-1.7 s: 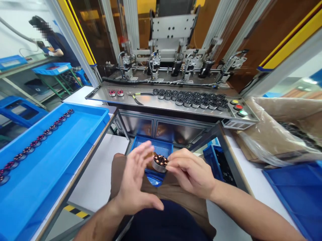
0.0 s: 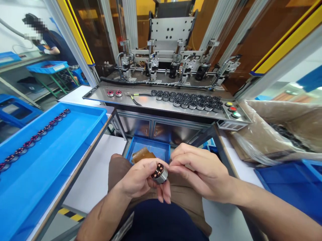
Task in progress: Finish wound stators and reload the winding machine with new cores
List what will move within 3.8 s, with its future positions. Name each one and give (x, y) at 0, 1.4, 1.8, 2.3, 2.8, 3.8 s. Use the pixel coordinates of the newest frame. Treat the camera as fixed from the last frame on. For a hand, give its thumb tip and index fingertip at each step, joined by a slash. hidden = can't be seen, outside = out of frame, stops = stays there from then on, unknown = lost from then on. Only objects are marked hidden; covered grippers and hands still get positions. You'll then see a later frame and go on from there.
copper-wound stator: (160, 173) (158, 166) (158, 169) (158, 175) (156, 160) (164, 173)
left hand: (156, 158)/(173, 175) (157, 167)/(166, 155) (155, 164)/(165, 172) (154, 167)/(161, 168) (154, 163)/(152, 157) (152, 151)/(173, 179)
right hand: (172, 164)/(170, 171) (170, 168)/(167, 165) (163, 166)/(169, 173) (169, 153)/(174, 161) unknown

